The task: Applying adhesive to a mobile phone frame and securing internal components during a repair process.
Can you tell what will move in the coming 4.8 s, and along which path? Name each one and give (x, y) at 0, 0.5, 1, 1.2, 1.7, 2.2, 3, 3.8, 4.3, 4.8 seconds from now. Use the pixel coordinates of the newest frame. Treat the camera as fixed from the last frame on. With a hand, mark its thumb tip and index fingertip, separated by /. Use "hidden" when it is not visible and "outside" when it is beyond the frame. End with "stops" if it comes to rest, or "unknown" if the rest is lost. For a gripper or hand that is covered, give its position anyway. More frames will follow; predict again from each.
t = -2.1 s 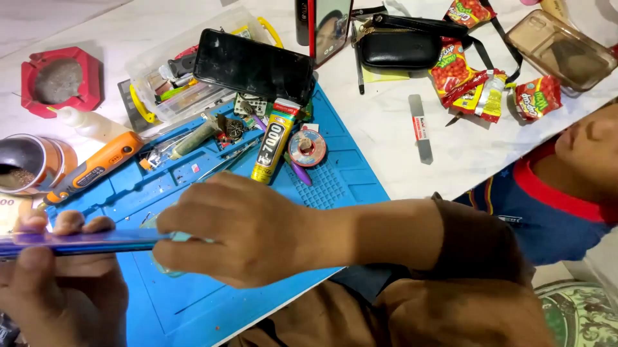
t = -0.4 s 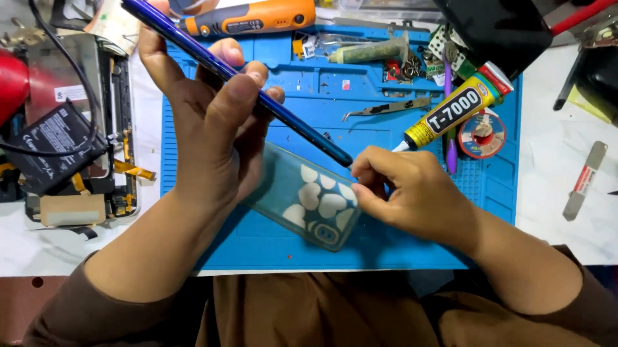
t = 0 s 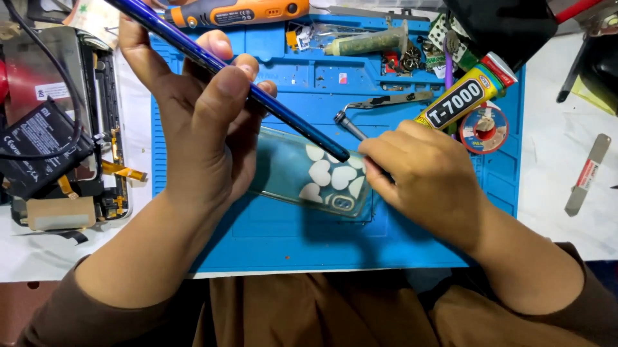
blue smartphone: (227, 75) (239, 76) (242, 75) (243, 74) (254, 76) (261, 77) (261, 79) (275, 95) (282, 98) (285, 97)
clear phone case with white hearts: (309, 175) (302, 197) (339, 191) (341, 190) (366, 179) (364, 178) (351, 182) (340, 190) (324, 191) (324, 189)
small silver screwdriver: (359, 136) (362, 138) (364, 140) (365, 118) (378, 142) stops
left hand: (242, 68)/(150, 10) (250, 75)/(159, 12) (257, 77)/(168, 16) (257, 77)/(165, 13) (247, 67)/(158, 8) (245, 63)/(161, 5) (241, 63)/(167, 10) (244, 66)/(197, 45) (261, 74)/(198, 29) (260, 74)/(198, 27)
right hand: (369, 155)/(370, 159) (358, 175)/(360, 180) (395, 167)/(386, 161) (404, 173)/(381, 145) (425, 166)/(424, 161) (429, 161)/(430, 164) (420, 166)/(425, 170) (370, 181)/(363, 168) (334, 171)/(295, 170) (349, 178)/(302, 168)

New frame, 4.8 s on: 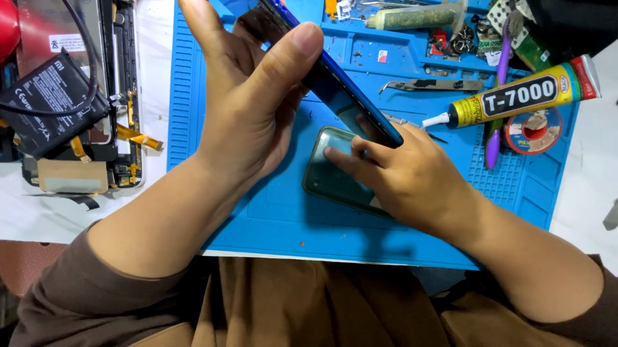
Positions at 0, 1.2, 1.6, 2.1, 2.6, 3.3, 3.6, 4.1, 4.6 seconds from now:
blue smartphone: (323, 69) (333, 110) (341, 143) (300, 127) (279, 120) (342, 132) (346, 123) (374, 119) (365, 114)
clear phone case with white hearts: (348, 175) (373, 182) stops
left hand: (306, 38)/outside (359, 128)/outside (349, 155)/(323, 27) (300, 139)/(291, 76) (269, 123)/(266, 71) (345, 140)/(338, 86) (362, 150)/(303, 21) (387, 132)/(343, 9) (376, 128)/(329, 7)
right hand: (377, 167)/(331, 152) (441, 161)/(443, 179) (486, 156)/(477, 158) (484, 173)/(487, 190) outside outside (463, 234)/(430, 206) (538, 108)/(534, 94) (502, 91)/(486, 82)

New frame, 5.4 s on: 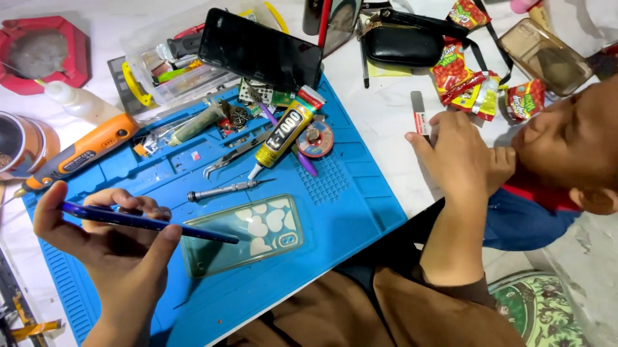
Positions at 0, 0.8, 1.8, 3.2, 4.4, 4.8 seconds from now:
blue smartphone: (150, 223) (148, 239) (107, 224) (127, 222) (156, 233) (160, 247)
flat metal opening tool with red label: (420, 120) (391, 67) (253, 229) (288, 236) (248, 238) (249, 260)
left hand: (175, 224)/(69, 191) (163, 231)/(116, 215) (81, 222)/(47, 197) (102, 218)/(96, 210) (115, 231)/(144, 229) (111, 261)/(157, 229)
right hand: (411, 133)/(433, 128) (406, 87)/(410, 81) (213, 236)/(204, 224) (225, 249)/(219, 236) (230, 268)/(214, 255) (233, 285)/(236, 293)

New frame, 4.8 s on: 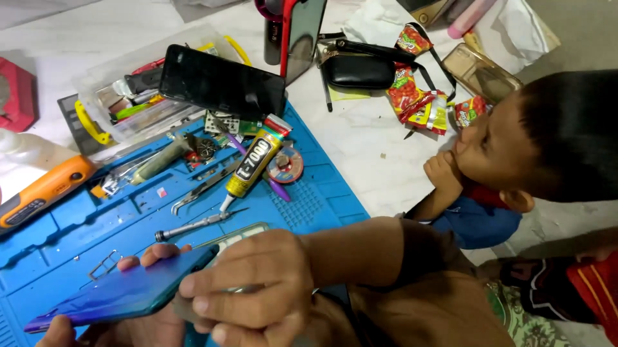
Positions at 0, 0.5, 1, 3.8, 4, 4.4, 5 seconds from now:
blue smartphone: (126, 291) (135, 283) (123, 278) hidden (95, 273) (87, 282) (84, 280)
flat metal opening tool with red label: (227, 292) (236, 281) (258, 302) hidden (249, 314) (243, 314) (249, 272)
left hand: (68, 316)/(121, 272) (68, 316)/(126, 270) (81, 293)/(123, 273) unknown
right hand: (212, 322)/(216, 330) (220, 309)/(208, 297) (201, 273)/(193, 288) (220, 274)/(181, 263) (206, 288)/(199, 289) (193, 295)/(195, 293) (193, 278)/(196, 272)

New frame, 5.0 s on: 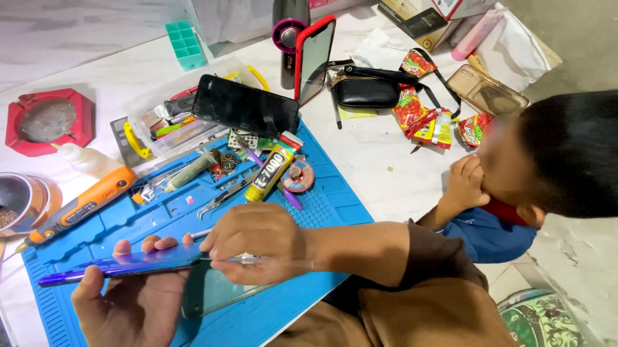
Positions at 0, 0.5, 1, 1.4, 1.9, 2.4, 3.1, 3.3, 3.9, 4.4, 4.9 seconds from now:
blue smartphone: (124, 265) (125, 266) (131, 270) (156, 255) (165, 270) (177, 280) (150, 291) (154, 287) (177, 273) (176, 275) (172, 285)
flat metal opening tool with red label: (259, 261) (257, 262) (261, 264) (245, 247) (257, 265) (274, 276) (264, 330) (257, 343) (274, 252) (256, 272) (262, 335)
left hand: (92, 271)/(122, 249) (91, 270)/(120, 245) (109, 267)/(115, 244) (147, 249)/(113, 253) (211, 285)/(139, 259) (194, 275)/(140, 259) (187, 292)/(159, 266) (190, 288)/(166, 264) (199, 268)/(168, 251) (195, 265)/(177, 252) (198, 282)/(181, 262)
right hand: (213, 262)/(216, 258) (213, 267)/(215, 262) (210, 271)/(212, 266) (197, 258)/(196, 252) (223, 267)/(216, 259) (230, 278)/(220, 278) (214, 293)/(214, 297) (211, 288)/(213, 280) (219, 265)/(214, 261) (217, 274)/(210, 276) (208, 289)/(212, 290)

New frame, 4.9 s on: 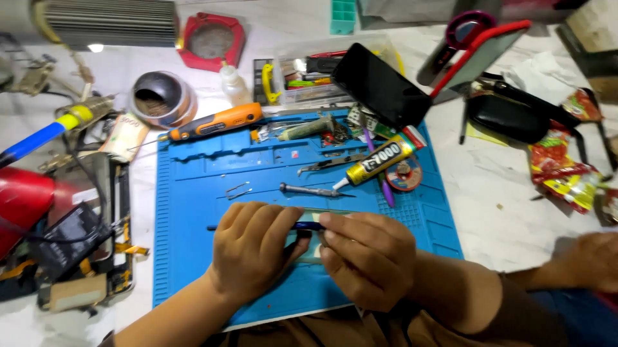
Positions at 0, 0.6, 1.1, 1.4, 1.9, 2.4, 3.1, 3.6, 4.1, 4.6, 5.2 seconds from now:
blue smartphone: (285, 227) (292, 223) (291, 231) (291, 231) (281, 228) (286, 228) (289, 233) (291, 238) (220, 235) (262, 221) (279, 231)
flat metal opening tool with red label: (367, 313) (387, 241) (396, 252) (396, 246) (386, 229) (376, 288) (381, 245) (378, 206) (352, 246) (338, 266) (342, 265)
left hand: (309, 235)/(297, 211) (312, 228)/(300, 194) (316, 237)/(310, 204) (321, 251)/(310, 203) (315, 254)/(297, 215) (317, 253)/(302, 212) (321, 253)/(306, 215) (323, 259)/(304, 217) (212, 223)/(207, 208) (230, 224)/(246, 193) (267, 237)/(261, 198)
right hand: (325, 247)/(330, 249) (341, 227)/(343, 225) (342, 234)/(348, 227) (343, 228)/(347, 223) (331, 223)/(336, 213) (325, 240)/(328, 236) (335, 228)/(332, 227) (333, 216)/(338, 215) (320, 237)/(311, 229) (311, 275)/(306, 245) (329, 280)/(313, 247)

